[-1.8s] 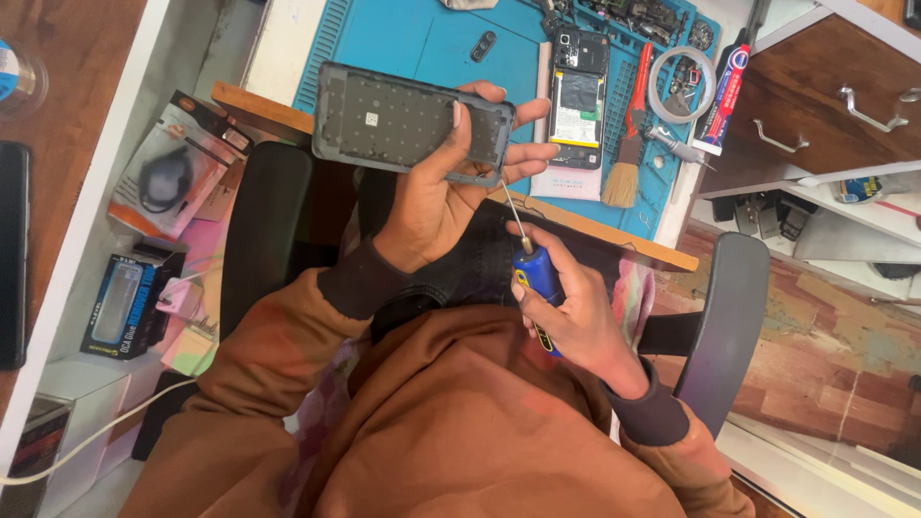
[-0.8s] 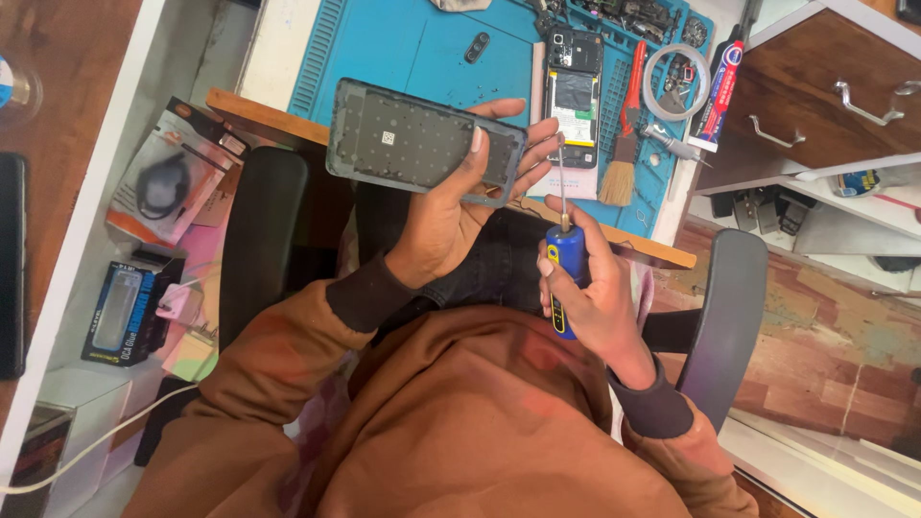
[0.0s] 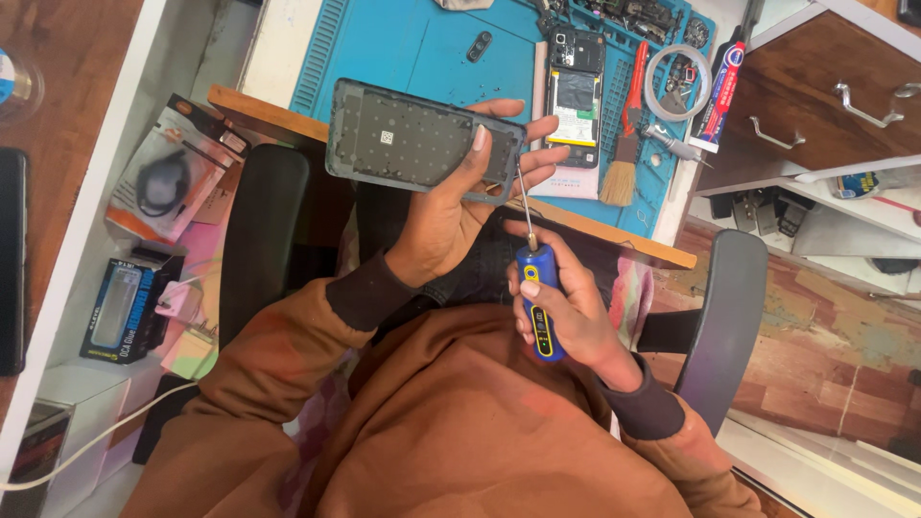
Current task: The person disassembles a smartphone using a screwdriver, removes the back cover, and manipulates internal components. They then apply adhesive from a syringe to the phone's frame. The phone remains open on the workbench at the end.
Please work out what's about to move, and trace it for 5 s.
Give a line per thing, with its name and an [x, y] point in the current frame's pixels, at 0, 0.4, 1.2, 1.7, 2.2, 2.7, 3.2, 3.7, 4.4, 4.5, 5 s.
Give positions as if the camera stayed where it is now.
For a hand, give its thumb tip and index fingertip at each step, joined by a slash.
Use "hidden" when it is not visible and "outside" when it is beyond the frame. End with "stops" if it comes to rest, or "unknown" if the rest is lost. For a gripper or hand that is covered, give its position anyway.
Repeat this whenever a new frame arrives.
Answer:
dark grey phone back cover: [424, 141] [427, 144] [429, 145] [422, 144] [430, 142] [431, 129] [425, 111] [439, 121] [444, 118] [443, 120] [444, 130]
blue and yellow electric screwdriver tool: [540, 291] [538, 292] [536, 288] [536, 290] [547, 282] [555, 278] [554, 271] [554, 270] [558, 267] stops
left hand: [478, 131]/[514, 106] [487, 135]/[517, 114] [495, 142]/[514, 118] [487, 137]/[507, 112] [494, 141]/[524, 116] [490, 135]/[539, 140] [464, 114]/[513, 158] [483, 135]/[521, 173] [491, 143]/[519, 173] [489, 143]/[521, 167] [483, 134]/[531, 158]
right hand: [522, 283]/[513, 229] [522, 288]/[512, 232] [515, 281]/[513, 229] [515, 284]/[511, 235] [523, 276]/[522, 224] [532, 277]/[531, 221] [532, 277]/[541, 216] [532, 276]/[544, 218] [540, 275]/[548, 211] stops

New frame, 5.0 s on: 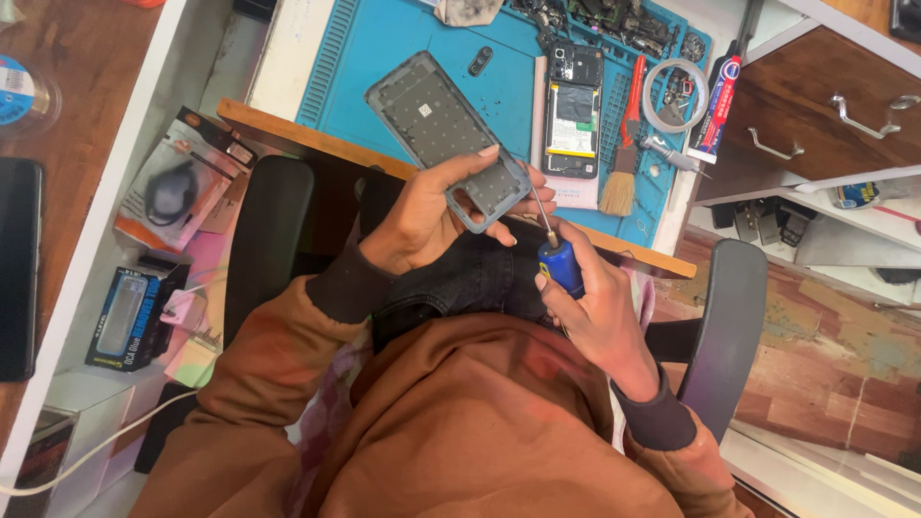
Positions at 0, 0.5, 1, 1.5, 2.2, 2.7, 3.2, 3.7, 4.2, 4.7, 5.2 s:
dark grey phone back cover: [448, 141] [463, 146] [457, 142] [462, 147] [472, 157] [472, 164] [475, 162] [474, 163] [481, 166] [492, 170] [500, 177]
left hand: [485, 145]/[532, 169] [508, 174]/[538, 192] [509, 167]/[544, 181] [511, 180]/[546, 175] [520, 193]/[552, 184] [522, 206]/[548, 165] [516, 181]/[550, 174] [519, 186]/[540, 185] [527, 191]/[545, 189] [532, 194]/[558, 183] [537, 205]/[563, 193]
right hand: [540, 280]/[551, 225] [542, 283]/[556, 228] [546, 282]/[562, 226] [545, 279]/[559, 219] [543, 277]/[563, 221] [559, 277]/[571, 209] [538, 282]/[555, 223] [535, 279]/[550, 225] [538, 277]/[556, 222] [542, 271]/[559, 222] [546, 270]/[569, 219]

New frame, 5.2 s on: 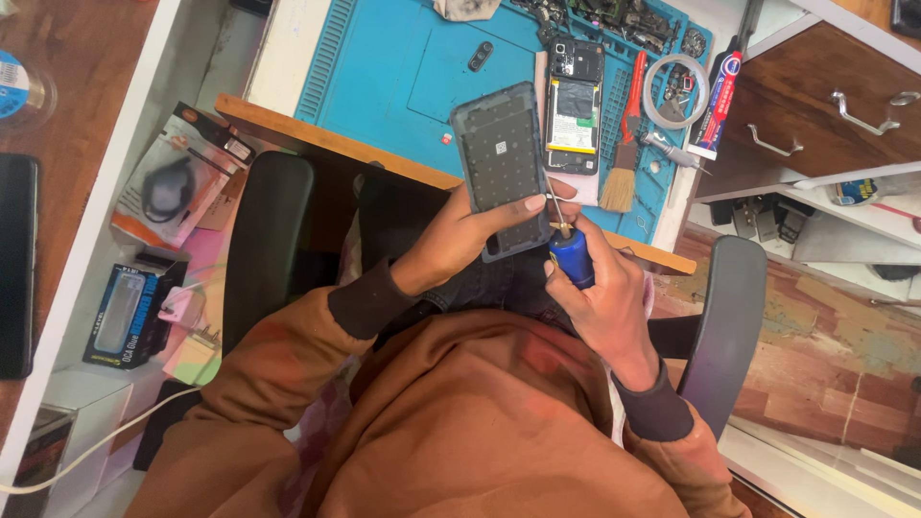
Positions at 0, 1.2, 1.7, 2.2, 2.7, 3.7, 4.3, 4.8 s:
dark grey phone back cover: [501, 171] [524, 185] [520, 189] [506, 207] [513, 211] [511, 208] [512, 219] [498, 229]
blue and yellow electric screwdriver tool: [571, 265] [584, 259] [576, 263] [571, 265] [571, 263] [576, 261] [589, 255] [575, 262]
left hand: [539, 200]/[565, 188] [550, 222]/[577, 191] [532, 220]/[551, 147] [530, 192]/[560, 151] [537, 201]/[567, 166] [534, 196]/[562, 156] [539, 209]/[566, 139] [530, 187]/[567, 168]
right hand: [547, 266]/[570, 214] [557, 256]/[587, 205] [555, 266]/[573, 206] [549, 269]/[567, 211] [547, 261]/[576, 215] [551, 263]/[576, 213] [565, 251]/[589, 202] [557, 264]/[575, 212]

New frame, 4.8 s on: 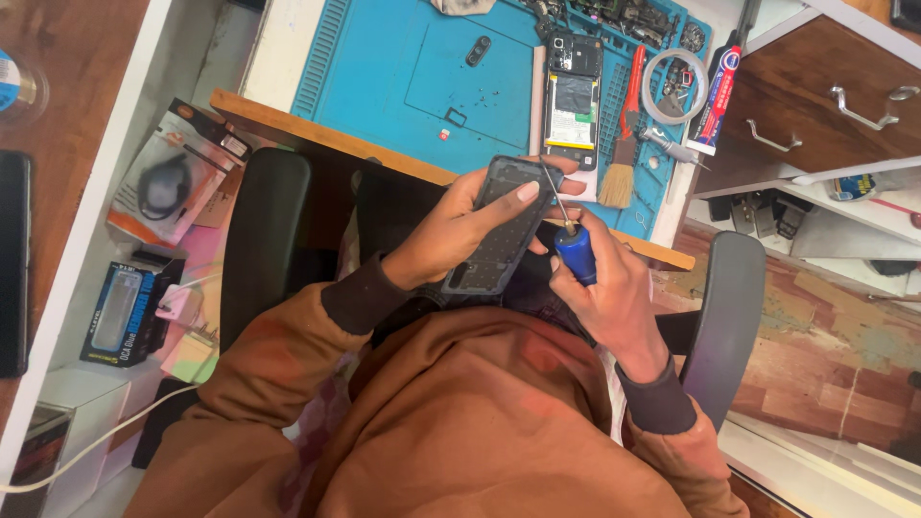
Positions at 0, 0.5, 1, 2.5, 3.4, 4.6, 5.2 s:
dark grey phone back cover: [498, 226] [499, 219] [497, 217] [488, 230] stops
left hand: [530, 184]/[568, 164] [526, 177]/[561, 160] [524, 175]/[558, 157] [527, 186]/[557, 169] [527, 192]/[551, 196] [524, 183]/[553, 176] [533, 197]/[562, 193]
right hand: [557, 261]/[576, 209] [560, 259]/[579, 205] [552, 262]/[569, 208] [575, 259]/[587, 193] [557, 271]/[565, 210] stops

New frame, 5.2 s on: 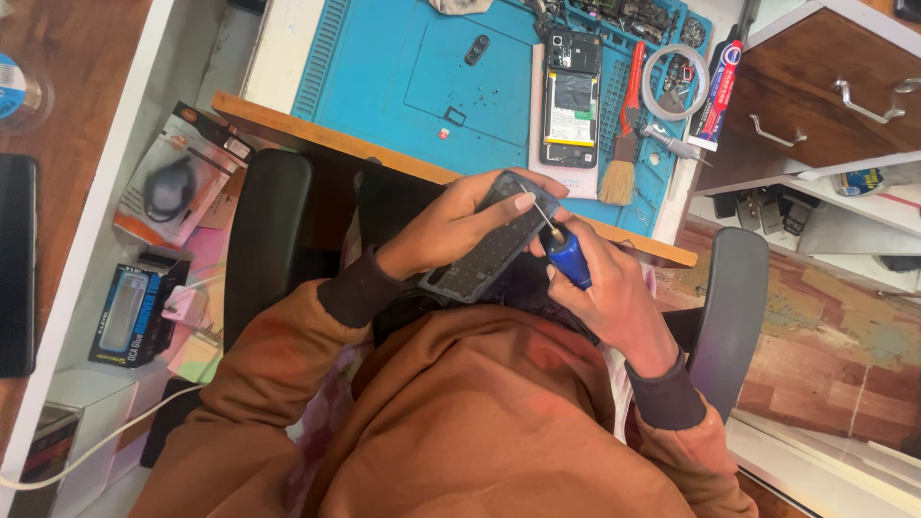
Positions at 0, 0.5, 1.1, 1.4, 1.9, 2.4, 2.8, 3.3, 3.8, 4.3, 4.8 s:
dark grey phone back cover: [488, 237] [484, 243] [479, 245] [480, 243] [487, 241] [493, 241] [490, 242] [488, 231] [394, 119] [394, 105] [394, 105]
blue and yellow electric screwdriver tool: [567, 259] [572, 267] [574, 266] [572, 264] [573, 265] [573, 264] [573, 264] [612, 262] [584, 281] [546, 320] [523, 351]
left hand: [531, 198]/[561, 193] [532, 208]/[560, 201] [530, 207]/[557, 215] [529, 207]/[556, 215] [529, 202]/[559, 206] [528, 194]/[559, 198] [531, 196]/[561, 195] [527, 185]/[555, 182] [425, 72]/[408, 31] [536, 200]/[551, 178] [552, 235]/[574, 243]
right hand: [552, 273]/[562, 214] [556, 278]/[564, 221] [557, 273]/[569, 218] [557, 275]/[571, 218] [555, 272]/[571, 218] [555, 272]/[572, 218] [556, 272]/[572, 216] [589, 251]/[594, 211] [598, 240]/[566, 224] [563, 249]/[537, 276] [542, 284]/[513, 271]

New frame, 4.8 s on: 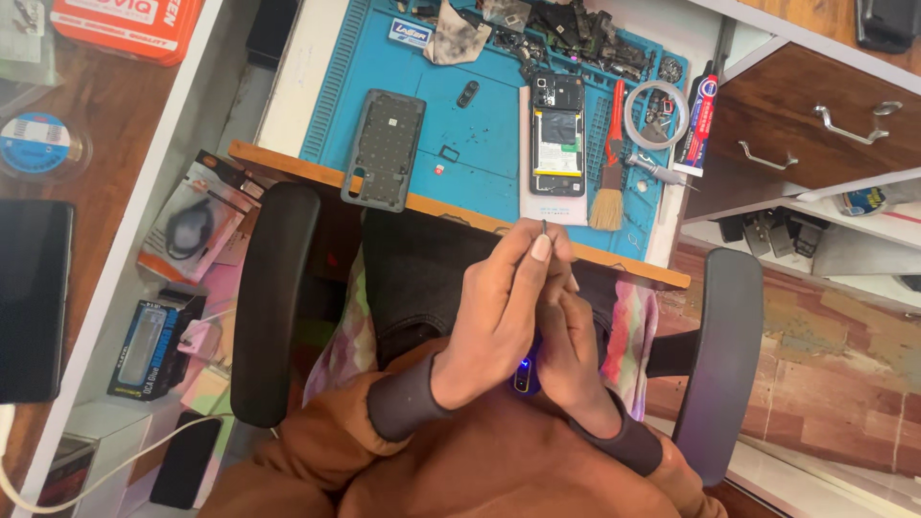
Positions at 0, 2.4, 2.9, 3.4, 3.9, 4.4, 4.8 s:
small silver precision screwdriver: [661, 171] [661, 171] [661, 171] [661, 171] [654, 152] [648, 133] [669, 115]
left hand: [540, 248]/[563, 255] [775, 259]/[795, 224] [739, 256]/[752, 234] [572, 229]/[594, 163] [558, 217]/[579, 180] [554, 213]/[576, 177] [561, 201]/[573, 169]

